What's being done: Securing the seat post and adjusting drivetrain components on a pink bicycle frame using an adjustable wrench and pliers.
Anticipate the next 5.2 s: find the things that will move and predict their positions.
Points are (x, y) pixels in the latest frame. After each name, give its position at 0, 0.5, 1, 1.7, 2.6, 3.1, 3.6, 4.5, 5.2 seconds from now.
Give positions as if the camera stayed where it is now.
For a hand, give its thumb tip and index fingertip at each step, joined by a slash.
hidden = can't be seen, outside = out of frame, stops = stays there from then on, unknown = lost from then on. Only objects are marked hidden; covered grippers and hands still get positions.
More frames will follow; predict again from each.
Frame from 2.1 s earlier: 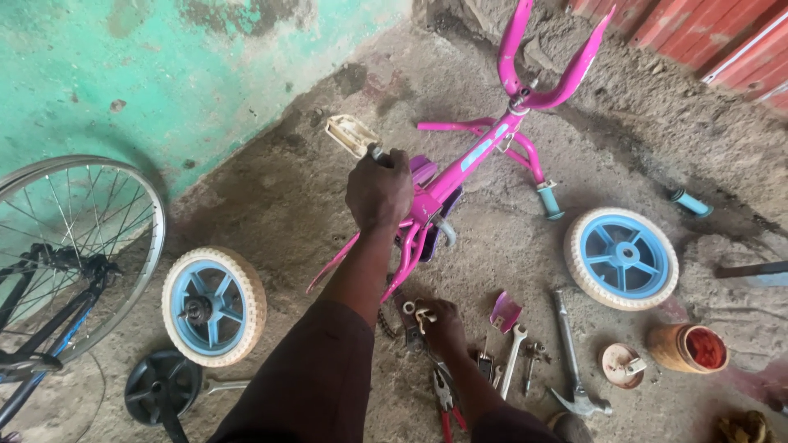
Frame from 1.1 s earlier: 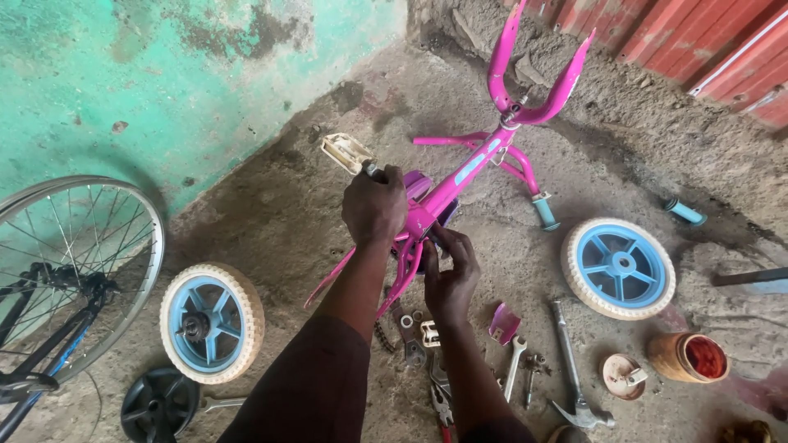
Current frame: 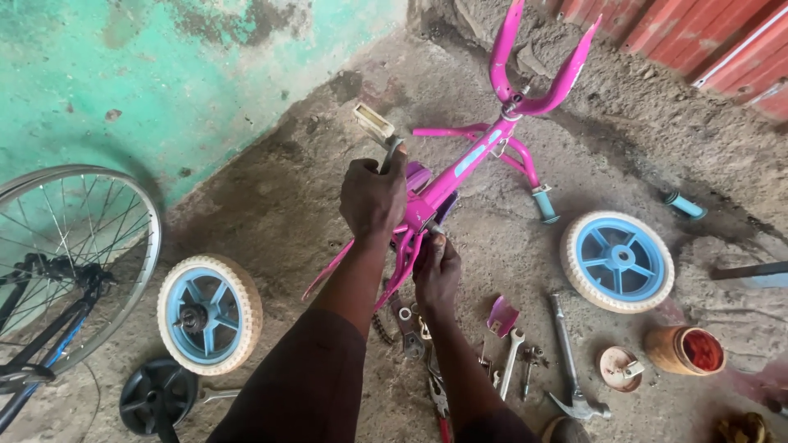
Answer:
pink bicycle frame: (446, 183) (447, 184) (447, 183) (464, 177) (448, 183) stops
metal crank with white pedal: (390, 150) (370, 160) (360, 180) (404, 164) (386, 175) (360, 185) (362, 199) (396, 150) (362, 170)
left hand: (402, 152)/(380, 169) (391, 149)/(389, 173) (399, 172)/(375, 200) outside (485, 433)/(439, 418) (478, 433)/(437, 415) (480, 436)/(440, 413) stops
right hand: (444, 235)/(422, 254) (452, 240)/(433, 244) (462, 224)/(451, 241) (433, 249)/(430, 238) (440, 221)/(420, 220) (477, 218)/(448, 226) (482, 203)/(462, 213) (419, 242)/(418, 245) (444, 236)/(447, 227)

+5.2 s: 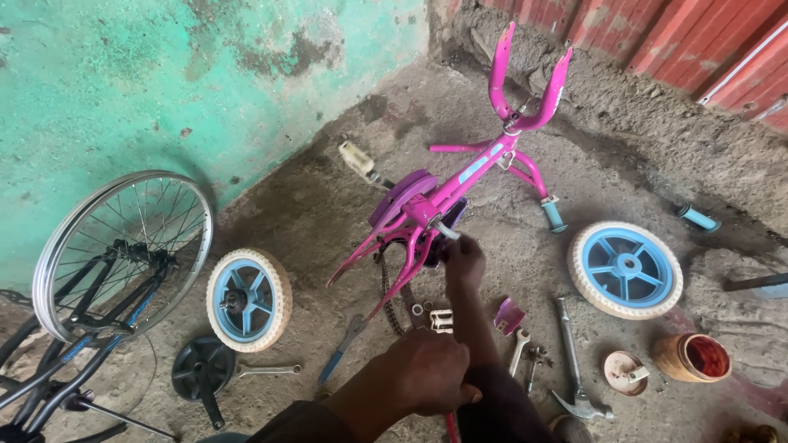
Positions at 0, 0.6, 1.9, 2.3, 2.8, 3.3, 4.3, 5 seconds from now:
metal crank with white pedal: (382, 182) (396, 186) (397, 165) (401, 166) (382, 185) (397, 181) (400, 176) (400, 164)
left hand: (473, 399)/(440, 384) (459, 329)/(436, 323) (432, 318)/(418, 301) (423, 281)/(429, 257) (424, 283)/(421, 258) (417, 287)/(416, 259) (423, 223)/(396, 185) (422, 221)/(395, 182)
right hand: (452, 241)/(455, 233) (464, 226)/(443, 224) (435, 246)/(429, 254) (440, 250)/(429, 261) (460, 234)/(462, 235) (455, 231)/(427, 236) (435, 231)/(423, 249) (421, 255)/(421, 271)

